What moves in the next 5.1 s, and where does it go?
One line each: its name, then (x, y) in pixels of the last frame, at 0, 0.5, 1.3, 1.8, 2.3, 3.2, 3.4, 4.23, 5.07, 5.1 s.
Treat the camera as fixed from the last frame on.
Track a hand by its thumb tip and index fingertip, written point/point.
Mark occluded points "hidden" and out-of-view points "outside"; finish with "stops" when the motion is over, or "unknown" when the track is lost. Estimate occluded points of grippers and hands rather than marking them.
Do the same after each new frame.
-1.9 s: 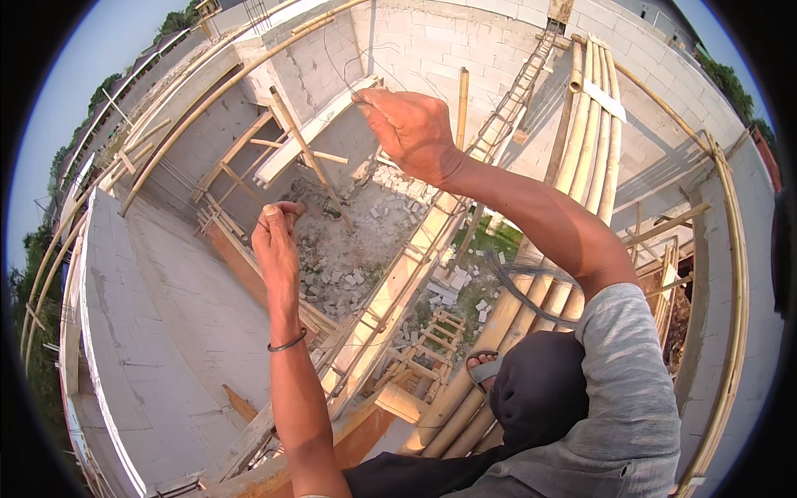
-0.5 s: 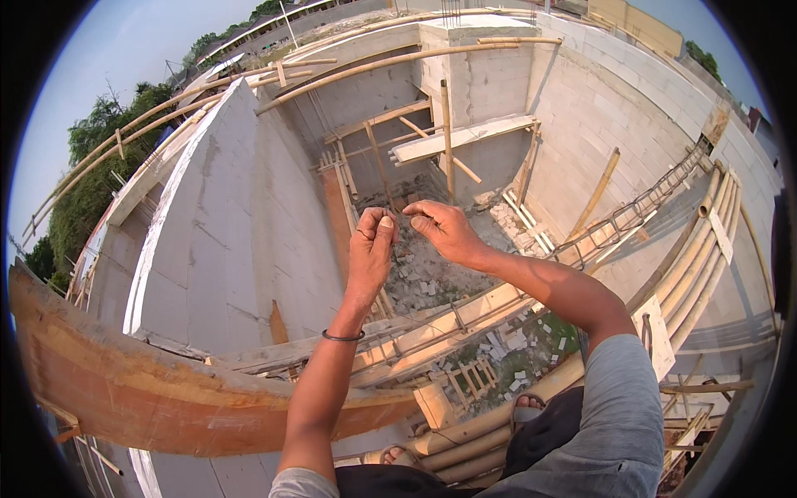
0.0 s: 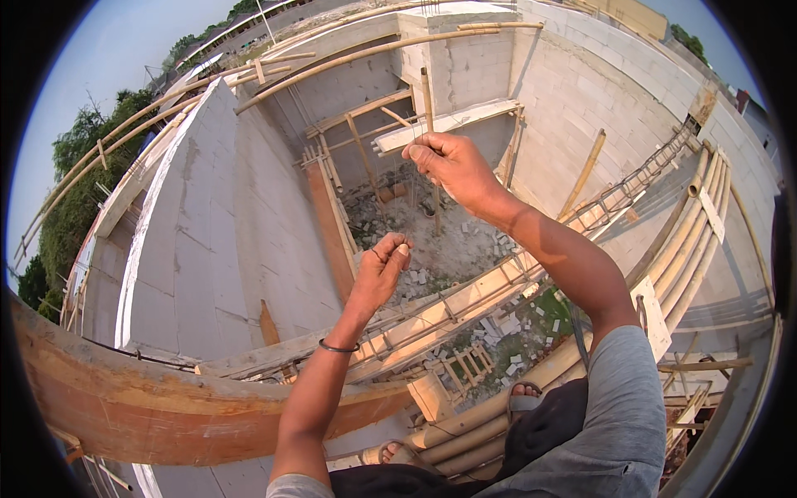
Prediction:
thin metal tie wire: (406, 199) (407, 216) (403, 220) (399, 227) (400, 223) (408, 236) (416, 240) (412, 241) stops
left hand: (406, 245)/(412, 248) (403, 238)/(409, 247) (404, 234)/(407, 234) (402, 235)/(409, 235) (398, 234)/(402, 243) (399, 250)/(394, 252) (403, 253)/(402, 247) (397, 253)/(397, 247) (382, 261)/(392, 255) (381, 260)/(391, 254)
right hand: (409, 151)/(406, 156) (413, 191)/(412, 200) (403, 206)/(404, 211) (399, 219)/(399, 225) (407, 215)/(411, 220) (421, 237)/(417, 228) (424, 243)/(426, 239) (423, 243)/(438, 239) (422, 243)/(443, 248) (422, 245)/(443, 244)

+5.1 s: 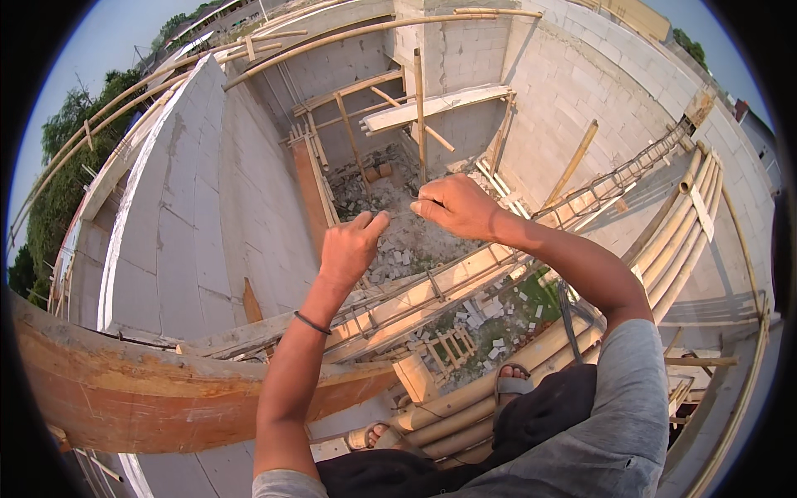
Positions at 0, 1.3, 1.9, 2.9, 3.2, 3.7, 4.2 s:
thin metal tie wire: (400, 210) (401, 223) (414, 207) (413, 187) (410, 193) (416, 186) (418, 187)
left hand: (370, 228)/(381, 221) (369, 224)/(375, 219) (379, 236)/(384, 233) (332, 211)/(333, 209) (369, 218)/(368, 211) (365, 212)/(359, 225) (362, 225)/(359, 252)
right hand: (414, 212)/(435, 212) (427, 226)/(428, 219) (427, 181)/(434, 182) (473, 179)/(472, 167) (432, 199)/(431, 189) (453, 165)/(445, 157) (462, 164)/(450, 155)

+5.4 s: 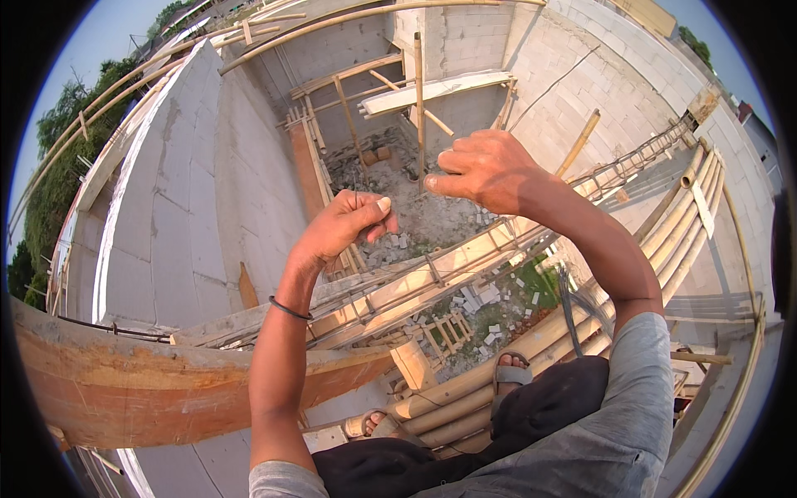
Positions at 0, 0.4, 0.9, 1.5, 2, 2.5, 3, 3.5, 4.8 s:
thin metal tie wire: (417, 188) (416, 183) (422, 213) (419, 190) (424, 152) (429, 156) (431, 166) (428, 163) (423, 165)
left hand: (392, 200)/(391, 235) (389, 199)/(385, 206) (381, 209)/(381, 202) (378, 206)/(374, 198) (341, 189)/(330, 190) (358, 188)/(357, 195) (369, 205)/(373, 226) (378, 204)/(375, 222) (383, 192)/(372, 187)
right hand: (455, 184)/(444, 184) (439, 191)/(434, 182) (445, 217)/(450, 210) (442, 189)/(445, 182) (479, 128)/(479, 117) (474, 139)/(475, 127) (462, 148)/(459, 138) (460, 150)/(457, 139) (464, 163)/(449, 152)

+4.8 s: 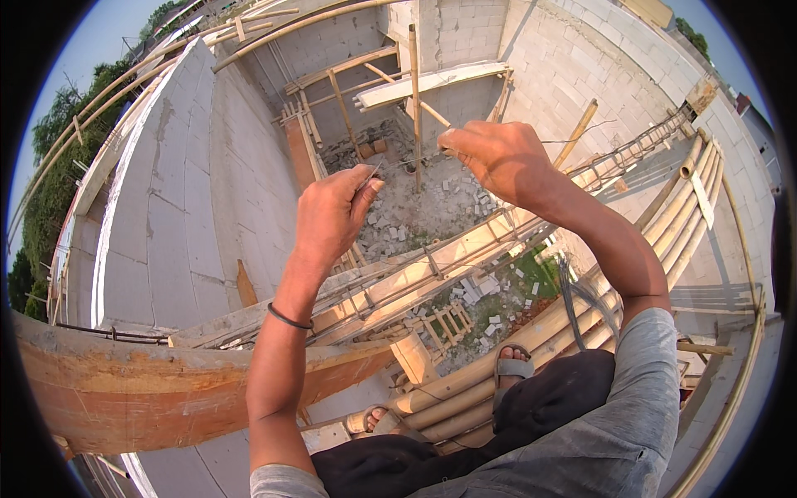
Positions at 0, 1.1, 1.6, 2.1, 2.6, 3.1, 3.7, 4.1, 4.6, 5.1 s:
thin metal tie wire: (418, 157) (440, 194) (424, 179) (426, 140) (424, 190) (425, 176) (442, 150) (437, 156) (436, 154) (439, 139)
left hand: (378, 185)/(367, 181) (372, 220)/(361, 219) (333, 192)/(326, 194) (328, 192)/(324, 191) (317, 202)/(316, 197) (321, 190)/(321, 187) (351, 228)/(344, 230) (359, 224)/(352, 233) (356, 234)/(358, 251) (349, 250)/(358, 261)
right hand: (461, 153)/(445, 143) (494, 194)/(497, 202) (498, 182)/(504, 186) (493, 105)/(497, 104) (497, 198)/(500, 199) (501, 177)/(506, 181) (509, 101)/(509, 97) (490, 141)/(494, 127) (498, 113)/(499, 108) (506, 96)/(511, 92)

